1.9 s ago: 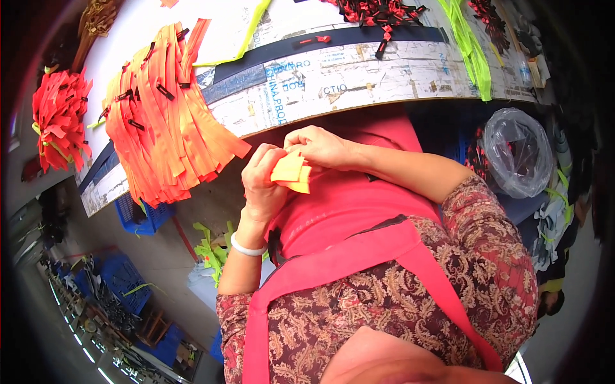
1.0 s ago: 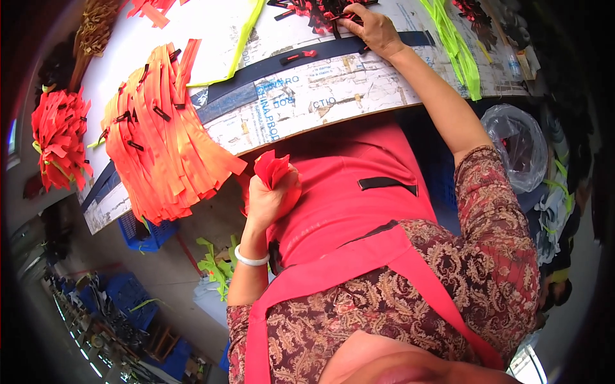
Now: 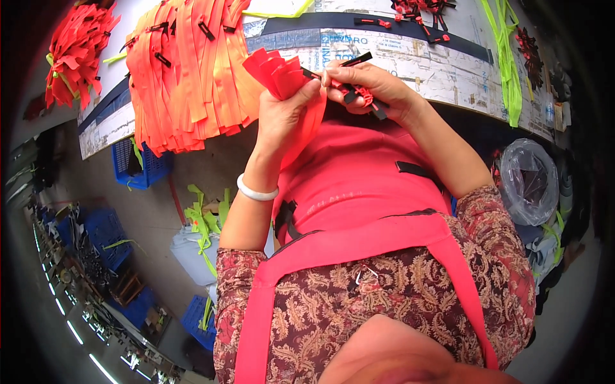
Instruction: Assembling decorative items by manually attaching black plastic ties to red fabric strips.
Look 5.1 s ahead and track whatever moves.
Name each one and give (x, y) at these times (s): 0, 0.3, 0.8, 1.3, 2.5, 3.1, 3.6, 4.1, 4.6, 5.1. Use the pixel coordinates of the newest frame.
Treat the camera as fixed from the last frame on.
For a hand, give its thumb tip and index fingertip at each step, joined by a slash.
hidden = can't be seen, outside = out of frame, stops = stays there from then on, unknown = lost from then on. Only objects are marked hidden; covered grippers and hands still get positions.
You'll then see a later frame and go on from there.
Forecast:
bundle of red fabric strips: (281, 79) (251, 94) (252, 106) (259, 115) (260, 111) (277, 110) (285, 115) (288, 113) (288, 112) (261, 113)
handful of black ties with red sliders: (362, 96) (360, 105) (356, 127) (345, 123) (344, 98) (335, 125) (332, 132) (330, 130) (331, 135) (361, 126)
black tie with red slider: (313, 76) (296, 86) (298, 95) (300, 97) (310, 86) (315, 83) (319, 80) (316, 91) (313, 84) (310, 117)
left hand: (314, 83)/(313, 80) (286, 89)/(280, 88) (290, 100)/(285, 99) (295, 105)/(293, 102) (291, 108)/(293, 99) (300, 108)/(303, 100) (306, 113)/(306, 103) (306, 113)/(308, 108) (309, 114)/(310, 108) (292, 113)/(291, 105)
right hand: (340, 63)/(331, 78) (342, 76)/(344, 92) (327, 104)/(312, 114) (326, 87)/(322, 103) (319, 78)/(318, 79) (316, 94)/(308, 100) (311, 98)/(311, 103) (311, 102)/(314, 106) (311, 102)/(313, 106) (349, 82)/(349, 108)

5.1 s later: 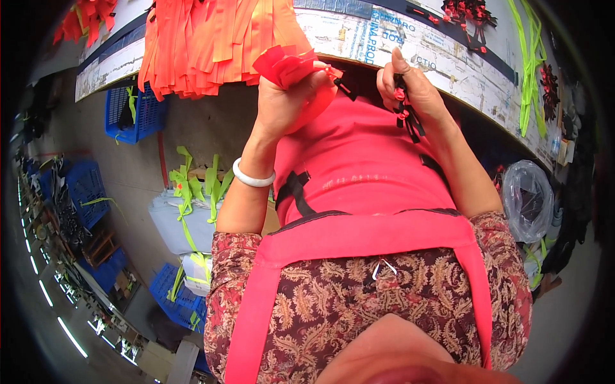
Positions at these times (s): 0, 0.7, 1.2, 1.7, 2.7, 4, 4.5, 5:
bundle of red fabric strips: (288, 69) (280, 68) (286, 71) (287, 66) (294, 87) (304, 91) (288, 88) (286, 83)
handful of black ties with red sliders: (403, 104) (374, 113) (377, 120) (378, 117) (371, 100) (362, 106) (361, 106) (354, 119)
red fabric strip: (319, 100) (317, 123) (318, 127) (316, 128) (318, 98) (316, 123) (314, 116) (309, 119)
black tie with red slider: (341, 84) (330, 104) (332, 114) (341, 112) (344, 116) (338, 125) (335, 123) (323, 118)
left hand: (323, 76)/(324, 68) (320, 79)/(321, 73) (324, 86)/(326, 82) (323, 86)/(326, 83) (327, 94)/(326, 85) (328, 105)/(330, 92) (322, 103)/(323, 90) (317, 91)/(317, 89)
right hand: (394, 59)/(384, 85) (349, 81)/(342, 83) (345, 97)/(345, 99) (345, 95)/(344, 97) (335, 95)/(333, 83) (329, 105)/(333, 94) (331, 105)/(333, 94) (327, 105)/(327, 102)

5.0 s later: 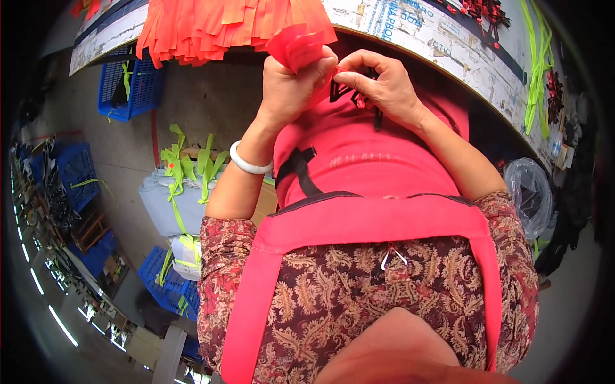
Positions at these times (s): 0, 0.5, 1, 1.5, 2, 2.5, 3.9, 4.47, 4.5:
bundle of red fabric strips: (300, 50) (301, 57) (299, 52) (197, 68) (274, 43) (311, 46) (345, 82) (334, 63) (331, 61)
handful of black ties with red sliders: (368, 94) (373, 95) (373, 87) (335, 49) (347, 28) (368, 37) (380, 103) (377, 89) (377, 85)
red fabric strip: (326, 84) (330, 90) (331, 90) (309, 9) (272, 24) stops
black tie with red slider: (336, 89) (351, 96) (346, 97) (301, 49) hidden hidden hidden hidden hidden
left hand: (333, 60)/(332, 58) (340, 73)/(337, 64) (346, 62)/(346, 58) (227, 52)/(231, 48) (306, 51)/(312, 48) (346, 68)/(346, 64) (344, 76)/(342, 64) (354, 86)/(349, 84) (353, 86)/(348, 84)
right hand: (341, 76)/(341, 74) (351, 67)/(348, 68) (340, 86)/(337, 78) (292, 23)/(295, 25) (310, 3)/(308, 4) (336, 29)/(336, 27) (352, 66)/(345, 74) (355, 51)/(348, 60) (357, 48)/(348, 56)

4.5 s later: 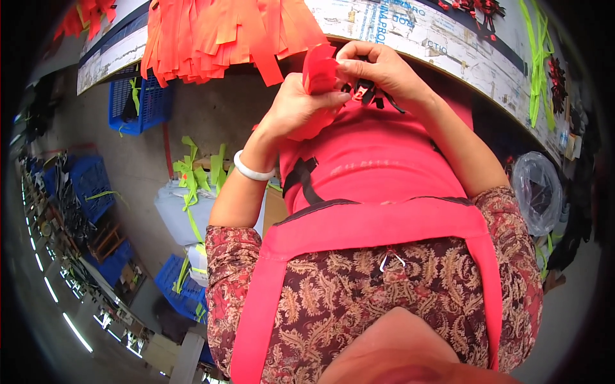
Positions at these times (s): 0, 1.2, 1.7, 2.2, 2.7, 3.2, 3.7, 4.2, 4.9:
bundle of red fabric strips: (321, 73) (315, 74) (313, 76) (283, 63) (279, 64) (281, 63) (301, 74) (301, 85) (304, 76)
handful of black ties with red sliders: (368, 93) (366, 98) (362, 102) (372, 88) (370, 109) (372, 107) (363, 92) (356, 102) (355, 101)
red fabric strip: hidden (337, 73) (336, 74) (341, 65) (335, 83) (324, 108) (327, 77) (325, 85) (328, 81)
black tie with red slider: hidden (349, 89) (345, 96) (334, 92) (332, 101) (339, 99) (336, 103) (333, 111) (331, 106)
left hand: (344, 96)/(340, 94) (334, 82)/(337, 81) (335, 82)/(335, 77) (320, 75)/(321, 67) (316, 79)/(322, 73) (322, 81)/(326, 74) (326, 83)/(329, 73) (327, 89)/(329, 83) (329, 87)/(332, 79)
right hand: (344, 58)/(338, 66) (347, 66)/(341, 71) (344, 71)/(340, 74) (348, 60)/(342, 59) (339, 87)/(341, 87) (340, 80)/(339, 81) (334, 90)/(333, 73) (332, 91)/(333, 81) (332, 90)/(336, 81)

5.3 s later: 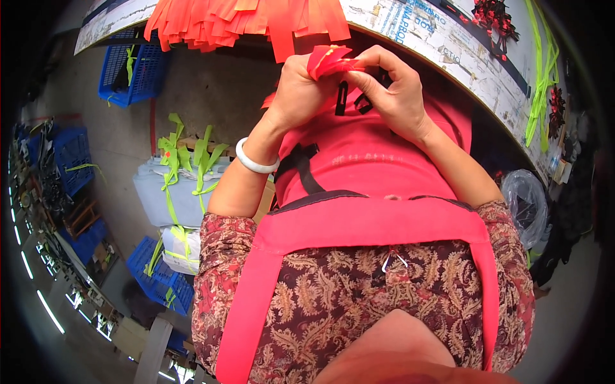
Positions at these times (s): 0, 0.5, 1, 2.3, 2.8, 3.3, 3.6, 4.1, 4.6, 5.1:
bundle of red fabric strips: (329, 62) (309, 48) (319, 51) (310, 43) (303, 45) (293, 44) (296, 47) (308, 55) (314, 63) (326, 70)
red fabric strip: (352, 67) (340, 58) (348, 60) (344, 55) (341, 60) (342, 74) (339, 68) (340, 69) (342, 70) (349, 68)
black tie with red slider: (341, 97) (348, 88) (354, 86) (353, 78) (348, 83) (333, 81) (344, 85) (348, 89) (344, 92) (343, 97)
left hand: (341, 69)/(351, 62) (340, 66)/(344, 58) (346, 68)/(349, 62) (343, 60)/(347, 58) (339, 61)/(342, 58) (330, 56)/(335, 52) (333, 64)/(339, 59) (338, 77)/(339, 67) (337, 76)/(342, 67) (341, 77)/(349, 68)
right hand: (350, 74)/(353, 67) (348, 67)/(349, 59) (359, 62)/(358, 62) (363, 58)/(355, 49) (359, 63)/(354, 63) (350, 73)/(351, 76) (353, 70)/(351, 71) (353, 68)/(350, 66) (347, 80)/(346, 67) (348, 78)/(347, 69)

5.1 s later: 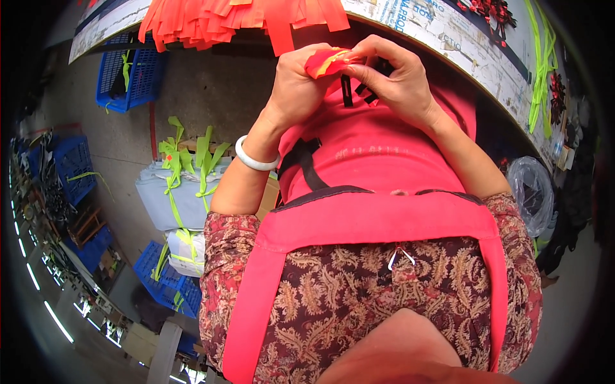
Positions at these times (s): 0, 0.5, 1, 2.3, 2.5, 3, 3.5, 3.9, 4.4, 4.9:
bundle of red fabric strips: (327, 62) (306, 43) (298, 39) (290, 24) (241, 39) (268, 39) (322, 41) (331, 50) (334, 48) (320, 47)
handful of black ties with red sliders: (370, 89) (372, 90) (365, 90) (360, 92) (355, 29) (377, 48) (401, 75) (374, 66) (376, 66) (389, 70)
red fabric strip: (350, 60) (341, 60) (337, 69) (343, 51) outside outside hidden hidden hidden hidden
black tie with red slider: (346, 89) (344, 84) (326, 84) (317, 90) (302, 30) hidden hidden hidden hidden hidden
left hand: (343, 69)/(351, 59) (339, 63)/(343, 55) (336, 55)/(337, 53) (332, 33)/(335, 31) (281, 26)/(283, 19) (308, 42)/(313, 35) (358, 68)/(358, 53) (355, 84)/(350, 77) (355, 72)/(353, 75) (344, 43)/(346, 32)
right hand: (350, 69)/(348, 60) (351, 64)/(351, 60) (343, 67)/(344, 63) (339, 66)/(334, 65) outside (355, 36)/(350, 28) (376, 71)/(370, 59) (345, 52)/(347, 46) (351, 53)/(350, 47) (368, 40)/(364, 47)

